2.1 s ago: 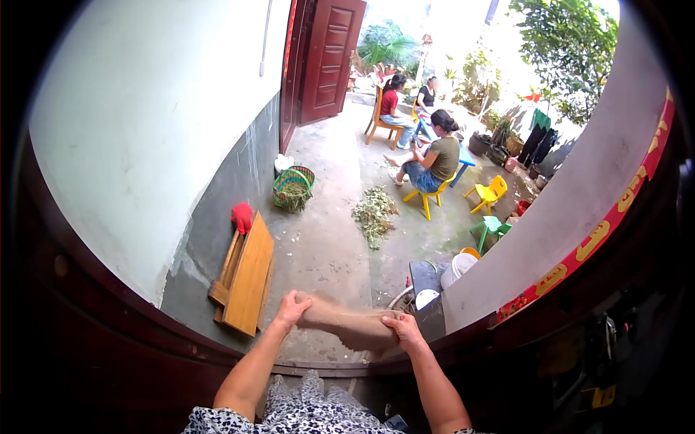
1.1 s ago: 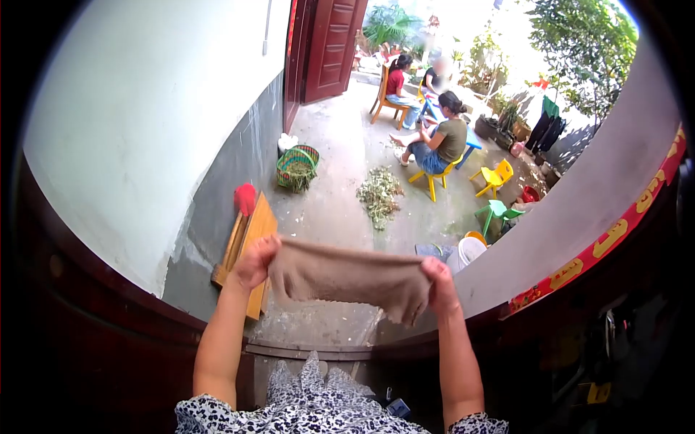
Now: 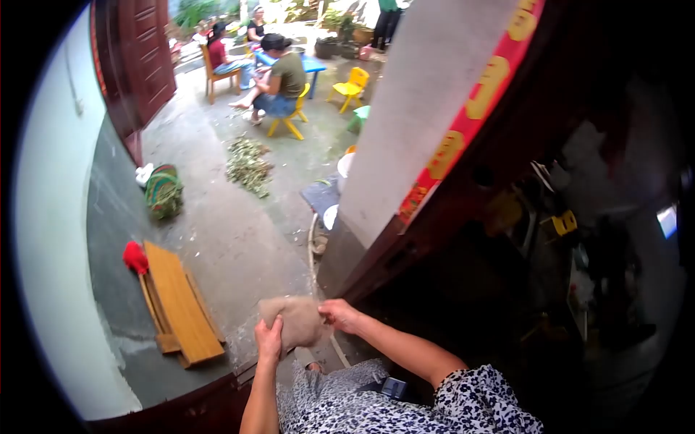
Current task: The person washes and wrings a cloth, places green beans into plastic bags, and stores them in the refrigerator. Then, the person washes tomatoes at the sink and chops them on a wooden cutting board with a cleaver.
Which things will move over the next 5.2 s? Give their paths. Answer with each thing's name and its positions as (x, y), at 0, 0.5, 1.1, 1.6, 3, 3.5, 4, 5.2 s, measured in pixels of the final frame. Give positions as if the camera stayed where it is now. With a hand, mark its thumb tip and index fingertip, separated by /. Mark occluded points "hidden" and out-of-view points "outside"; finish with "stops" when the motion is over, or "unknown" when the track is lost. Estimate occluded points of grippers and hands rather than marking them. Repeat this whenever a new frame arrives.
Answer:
brown cloth: (291, 320) (416, 316) (514, 317) (525, 314) (531, 259) (538, 254) hidden hidden
crumpled clear plastic bag: hidden hidden hidden hidden hidden hidden (606, 268) (596, 282)
left hand: (283, 316)/(284, 312) (379, 298)/(390, 292) (512, 327)/(513, 306) (518, 305)/(516, 307) (526, 275)/(525, 264) (547, 256)/(545, 256) (558, 255)/(559, 254) (589, 285)/(589, 281)
right hand: (317, 307)/(314, 310) (386, 332)/(383, 308) (505, 308)/(495, 306) (522, 321)/(523, 314) (557, 327)/(554, 327) (564, 297)/(561, 299) (571, 283)/(568, 284) (588, 282)/(587, 283)

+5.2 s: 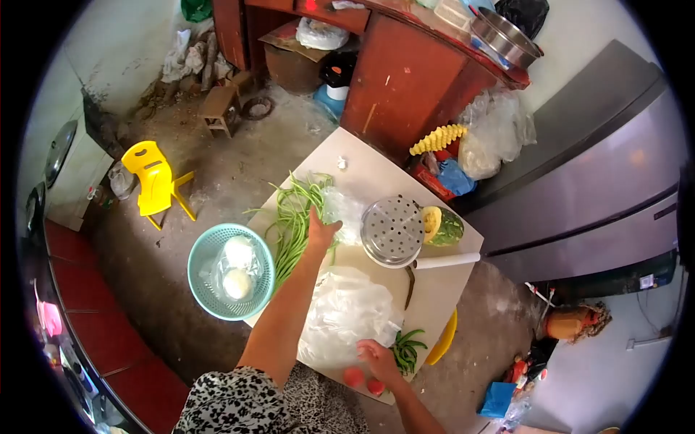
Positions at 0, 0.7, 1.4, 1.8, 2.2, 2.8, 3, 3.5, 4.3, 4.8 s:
clear plastic bag: (343, 212) (364, 294) (452, 339) (468, 344) (473, 343) (415, 331) (411, 333) (409, 342) (436, 349) (527, 352)
crumpled clear plastic bag: (341, 209) (344, 291) (310, 304) (358, 308) (399, 305) (352, 278) stops
bunch of long green beans: (295, 220) (295, 220) (295, 220) (295, 220) (295, 220) (295, 220) (295, 220) (308, 223) (275, 218) (316, 295)
left hand: (336, 222)/(320, 208) (341, 279)/(343, 273) (263, 283)/(272, 281) (316, 308)/(323, 305) (341, 296)/(353, 291) (348, 335)/(357, 318) (308, 281)/(292, 261) (315, 265)/(288, 232) (280, 230)/(272, 213) (317, 370)/(322, 326)
right hand: (361, 349)/(358, 345) (389, 307)/(393, 294) (486, 363)/(478, 352) (490, 380)/(486, 365) (488, 365)/(493, 358) (462, 364)/(470, 346) (442, 361)/(452, 346) (435, 370)/(441, 359) (464, 381)/(470, 366) (491, 420)/(541, 384)

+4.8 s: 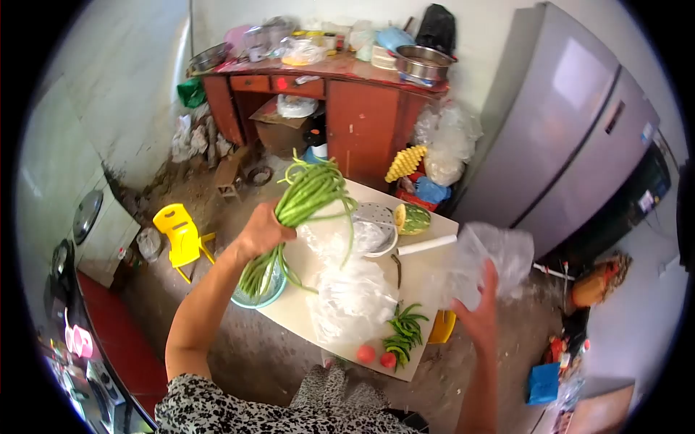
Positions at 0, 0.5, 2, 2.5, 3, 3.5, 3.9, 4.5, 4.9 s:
clear plastic bag: (486, 264) (399, 271) (521, 372) (477, 357) (490, 349) (445, 361) (455, 366) (511, 394) (543, 348)
bunch of long green beans: (295, 212) (440, 388) (455, 406) (405, 389) (384, 407) (429, 421) (461, 368) (533, 412) (564, 344)
left hand: (293, 232)/(295, 211) (401, 364)/(417, 346) (447, 379)/(460, 371) (380, 353)/(410, 344) (362, 375)/(394, 358) (423, 393)/(436, 391) (444, 349)/(449, 343) (487, 373)/(487, 367) (522, 329)/(521, 330)
right hand: (453, 303)/(487, 262) (435, 371)/(435, 319) (515, 359)/(526, 326) (515, 352)/(527, 340) (527, 340)/(525, 342) (464, 367)/(461, 360) (435, 433)/(435, 412) (556, 378)/(542, 370) (586, 347)/(576, 345)

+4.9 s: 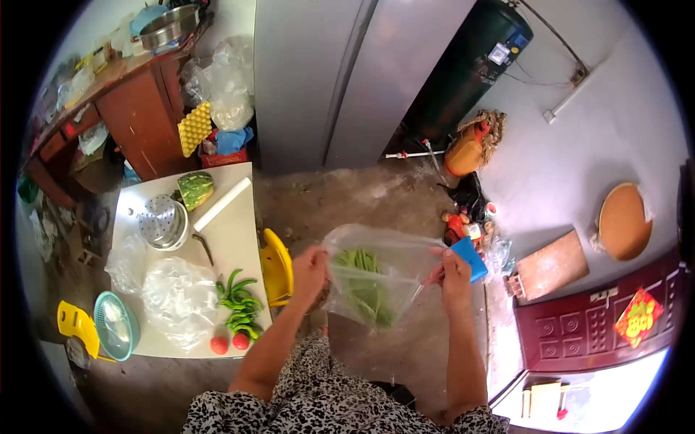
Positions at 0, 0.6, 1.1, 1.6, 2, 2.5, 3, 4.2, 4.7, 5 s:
clear plastic bag: (375, 275) (357, 191) (388, 120) (355, 115) (323, 123) (312, 121) (325, 127) (345, 124) (337, 123) (348, 102)
bunch of long green beans: (365, 284) (347, 197) (381, 124) (352, 123) (325, 128) (312, 128) (325, 134) (341, 127) (335, 126) (350, 107)
silver refrigerator door with display panel: (393, 71) (393, 71) (393, 71) (393, 71) (414, 22) (410, 25) (449, 58) (444, 91) stops
left hand: (332, 260)/(334, 260) (386, 199)/(375, 180) (383, 139)/(362, 134) (338, 122)/(333, 120) (299, 121)/(292, 129) (287, 119)/(279, 129) (304, 129)/(305, 133) (335, 125)/(328, 127) (323, 122)/(322, 129) (334, 101)/(334, 105)
right hand: (446, 252)/(430, 251) (374, 186)/(368, 176) (385, 144)/(378, 144) (370, 90)/(364, 90) (352, 70)/(351, 71) (354, 72)/(354, 72) (395, 129)/(398, 125) (357, 114)/(353, 118) (363, 108)/(357, 109) (370, 110)/(363, 110)

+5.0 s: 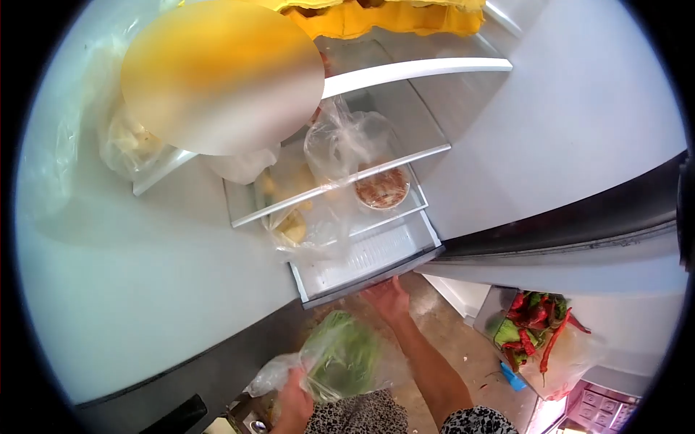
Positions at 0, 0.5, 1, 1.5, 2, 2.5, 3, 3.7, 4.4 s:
clear plastic bag: (331, 358) (369, 261) (349, 262) hidden hidden hidden hidden hidden hidden
bunch of long green beans: (341, 354) (366, 254) (352, 261) hidden hidden hidden hidden hidden hidden
clear refrigerator drawer: (367, 264) (369, 276) (368, 265) (356, 234) (356, 234) (356, 234) (356, 234) hidden hidden
left hand: (296, 365)/(300, 355) (355, 306)/(365, 293) (353, 309)/(340, 284) (333, 394)/(330, 391) outside outside outside outside outside
right hand: (394, 276)/(378, 270) (406, 285)/(391, 279) (392, 264)/(373, 263) (399, 349)/(390, 350) (602, 372)/(597, 358) (588, 385)/(582, 365) outside/(477, 433) outside unknown

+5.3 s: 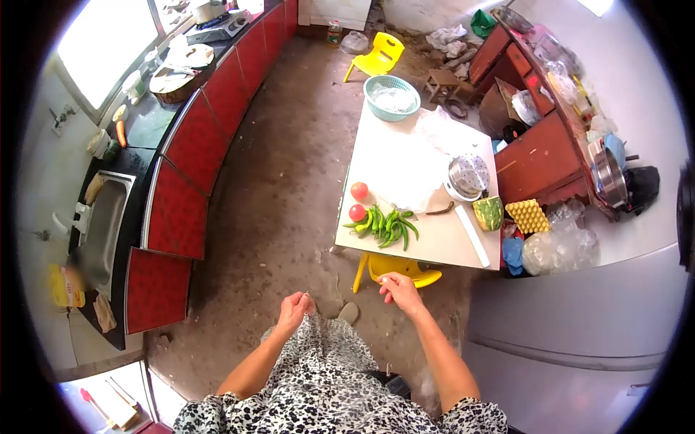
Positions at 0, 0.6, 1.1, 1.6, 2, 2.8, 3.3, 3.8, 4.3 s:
red tomato: (357, 213) (357, 213) (351, 202) (302, 178) (265, 170) (109, 224) (95, 239) stops
red tomato: (359, 191) (359, 191) (359, 191) (359, 189) (327, 177) (110, 210) (94, 240) (89, 248) (93, 240)
left hand: (306, 295)/(311, 303) (325, 273)/(327, 277) (309, 221)/(310, 224) (304, 185)/(303, 170) (256, 168)/(272, 163) (93, 218)/(110, 205) (83, 245)/(89, 234) (84, 248)/(87, 242) (80, 243)/(86, 233)
right hand: (384, 279)/(379, 282) (354, 228)/(363, 213) (344, 206)/(353, 192) (350, 190)/(360, 174) (330, 158)/(318, 163) (98, 191)/(97, 208) (87, 226)/(89, 227) (81, 239)/(81, 237) (82, 238)/(86, 241)

